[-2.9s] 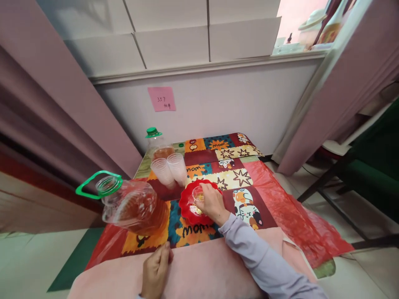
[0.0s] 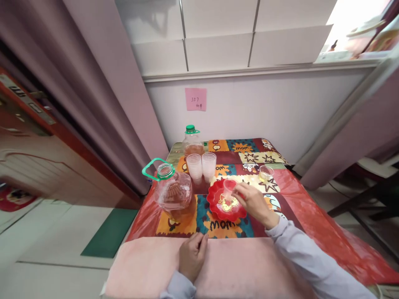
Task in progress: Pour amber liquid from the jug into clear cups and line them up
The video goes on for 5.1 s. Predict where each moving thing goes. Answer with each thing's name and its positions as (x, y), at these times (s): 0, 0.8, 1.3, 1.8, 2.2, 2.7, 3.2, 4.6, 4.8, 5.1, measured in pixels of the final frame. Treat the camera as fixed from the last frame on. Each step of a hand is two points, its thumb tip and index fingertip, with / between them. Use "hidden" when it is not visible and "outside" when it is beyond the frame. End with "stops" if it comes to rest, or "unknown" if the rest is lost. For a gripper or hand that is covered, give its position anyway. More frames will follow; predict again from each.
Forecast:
open plastic jug with green handle and pink label: (174, 193) (174, 193) (174, 193) (174, 193) (174, 193) (174, 193) (174, 193) (174, 198) (178, 198) (187, 194)
left hand: (204, 235)/(202, 250) (207, 236)/(205, 246) (207, 235)/(206, 246) (213, 242)/(211, 245) (211, 240)/(211, 245) (159, 236)/(158, 232) (168, 215)/(159, 219) unknown
right hand: (234, 190)/(234, 194) (228, 202)/(236, 185) (234, 196)/(246, 182) (247, 197)/(247, 190) (248, 192)/(254, 186) (241, 228)/(239, 227) (296, 217)/(301, 220) (156, 191)/(173, 170) (163, 190)/(178, 180) (180, 194)/(191, 179)

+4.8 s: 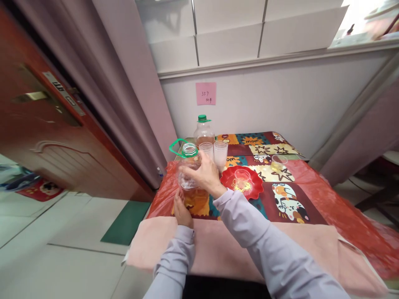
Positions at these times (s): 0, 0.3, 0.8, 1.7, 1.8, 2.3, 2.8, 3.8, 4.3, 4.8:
open plastic jug with green handle and pink label: (192, 176) (200, 177) (203, 179) (189, 177) (189, 177) (190, 180) (191, 181) (196, 179) stops
right hand: (179, 167)/(192, 160) (194, 170)/(204, 158) (202, 173)/(212, 161) (196, 166)/(204, 154) (197, 167)/(206, 154) (211, 173)/(212, 161) (216, 177)/(217, 165) (226, 174)/(223, 168) stops

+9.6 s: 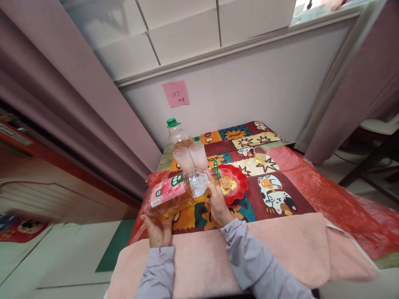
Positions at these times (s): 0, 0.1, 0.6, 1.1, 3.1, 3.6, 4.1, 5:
open plastic jug with green handle and pink label: (176, 192) (176, 192) (176, 192) (177, 192) (171, 195) (168, 196) stops
clear plastic cup: (226, 179) (226, 179) (226, 179) (226, 179) (226, 179) (226, 179) (226, 179) (245, 166)
left hand: (141, 215)/(154, 198) (140, 215)/(153, 198) (142, 214)/(154, 197) (141, 213)/(154, 198) (188, 213)/(154, 203) unknown
right hand: (207, 181)/(206, 175) (207, 181)/(205, 175) (208, 181)/(206, 176) (208, 181)/(205, 178) (168, 192)/(184, 171) (166, 191)/(182, 173) (209, 176)/(213, 161) (240, 168)/(242, 156)

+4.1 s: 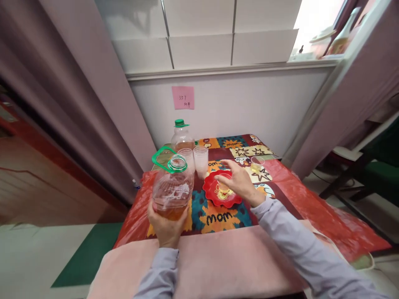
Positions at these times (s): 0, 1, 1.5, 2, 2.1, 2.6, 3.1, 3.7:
clear plastic cup: (257, 164) (257, 164) (257, 164) (257, 164) (257, 164) (257, 164) (256, 162) (281, 166)
clear plastic cup: (224, 185) (246, 172) (280, 170) (275, 155) (273, 154) (269, 153) (270, 155) (272, 157)
right hand: (214, 178)/(218, 163) (241, 174)/(243, 163) (275, 173)/(280, 165) (270, 158)/(276, 150) (269, 157)/(275, 150) (264, 157)/(271, 149) (253, 164)/(253, 156) (277, 166)/(285, 157)

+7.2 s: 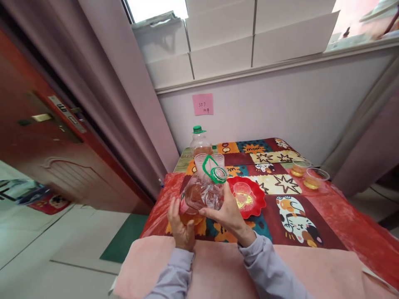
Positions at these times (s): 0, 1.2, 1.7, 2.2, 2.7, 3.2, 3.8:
open plastic jug with green handle and pink label: (201, 195) (196, 195) (193, 196) (190, 197) (193, 196) stops
left hand: (194, 219)/(176, 201) (166, 206)/(176, 194) (158, 209)/(170, 196) (156, 209)/(169, 194) (158, 207)/(172, 192) stops
right hand: (198, 209)/(212, 178) (209, 205)/(216, 179) (211, 201)/(216, 177) (209, 198)/(217, 179) (213, 198)/(216, 181) (214, 196)/(218, 180) (215, 194)/(218, 182)

